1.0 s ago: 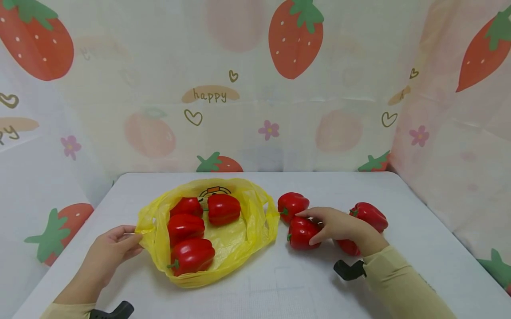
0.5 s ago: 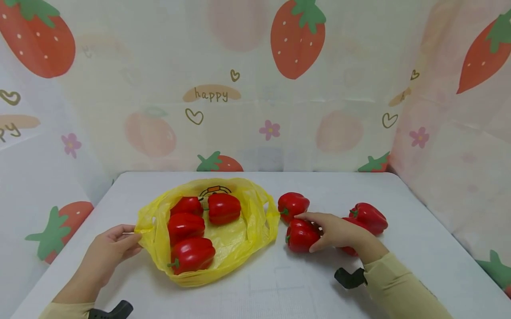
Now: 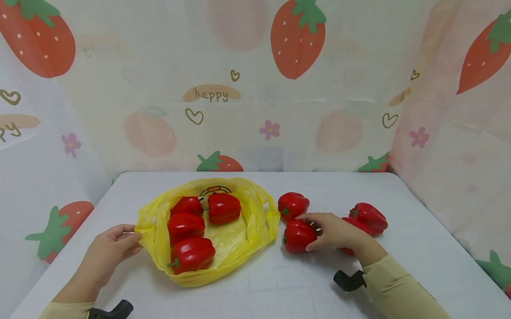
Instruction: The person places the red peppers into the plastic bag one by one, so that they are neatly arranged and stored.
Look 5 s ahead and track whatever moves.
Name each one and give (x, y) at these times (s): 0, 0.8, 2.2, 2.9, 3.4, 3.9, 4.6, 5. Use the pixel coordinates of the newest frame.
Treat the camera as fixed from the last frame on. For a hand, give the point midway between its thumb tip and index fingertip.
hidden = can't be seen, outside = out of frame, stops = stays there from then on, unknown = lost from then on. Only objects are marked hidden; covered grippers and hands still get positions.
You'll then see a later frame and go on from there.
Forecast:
red bell pepper: (299, 237) (288, 215) (226, 222) (217, 221) stops
right hand: (294, 230) (283, 211) (227, 216) (219, 215) (219, 215) (219, 215) (222, 212) (225, 208)

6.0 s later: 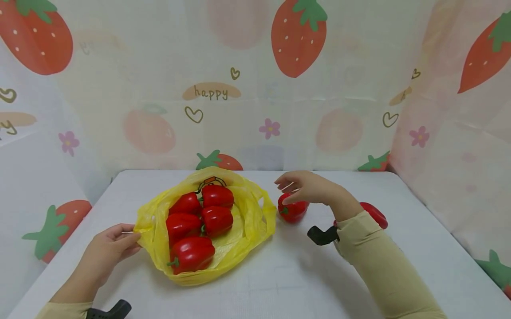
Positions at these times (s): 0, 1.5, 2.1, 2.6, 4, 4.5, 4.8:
red bell pepper: (352, 235) (352, 235) (353, 237) (354, 238) (327, 239) stops
right hand: (274, 192) (345, 213) (350, 220) (351, 224) (331, 231) (329, 223) (328, 217)

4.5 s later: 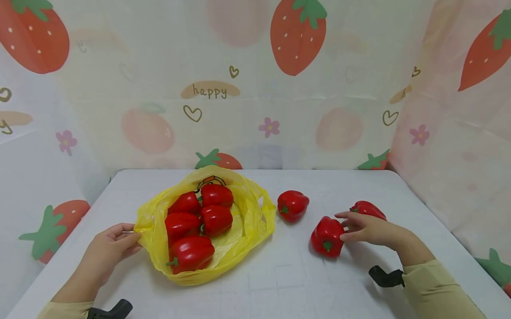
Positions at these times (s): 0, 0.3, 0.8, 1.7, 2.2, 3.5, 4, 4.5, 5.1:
red bell pepper: (328, 237) (328, 237) (328, 236) (322, 239) (319, 238) (273, 216) (250, 220) (232, 230) (228, 235)
right hand: (329, 222) (328, 216) (325, 221) (322, 228) (319, 229) (276, 209) (253, 212) (236, 220) (234, 224)

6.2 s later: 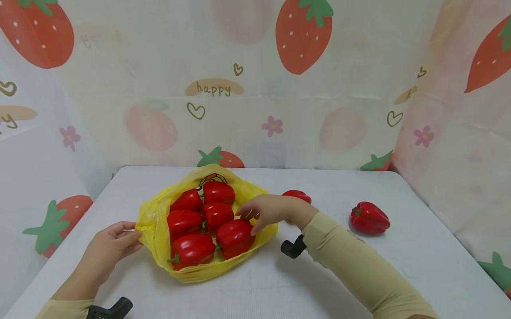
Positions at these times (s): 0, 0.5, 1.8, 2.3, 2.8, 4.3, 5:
red bell pepper: (297, 196) (297, 196) (297, 196) (296, 204) (295, 204) (294, 203) (281, 183)
right hand: (241, 221) (247, 213) (292, 192) (291, 195) (292, 200) (293, 199) (282, 182)

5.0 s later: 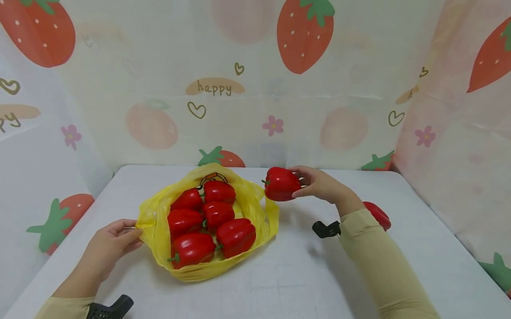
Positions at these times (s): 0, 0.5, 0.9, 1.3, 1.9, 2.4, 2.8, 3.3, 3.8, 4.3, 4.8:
red bell pepper: (282, 183) (253, 180) (234, 181) (211, 189) (200, 195) (196, 197) stops
right hand: (282, 181) (256, 177) (237, 179) (216, 184) (206, 189) (204, 187) (206, 186) (215, 179) (231, 174) (258, 170) (285, 169)

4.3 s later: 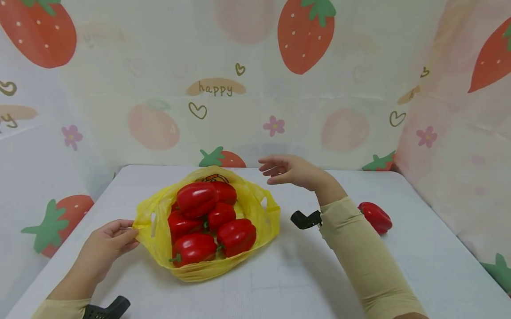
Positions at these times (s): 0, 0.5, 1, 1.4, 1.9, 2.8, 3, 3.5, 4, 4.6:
right hand: (259, 171) (286, 170) (321, 174) (343, 182) (362, 192) (368, 207) (367, 210) stops

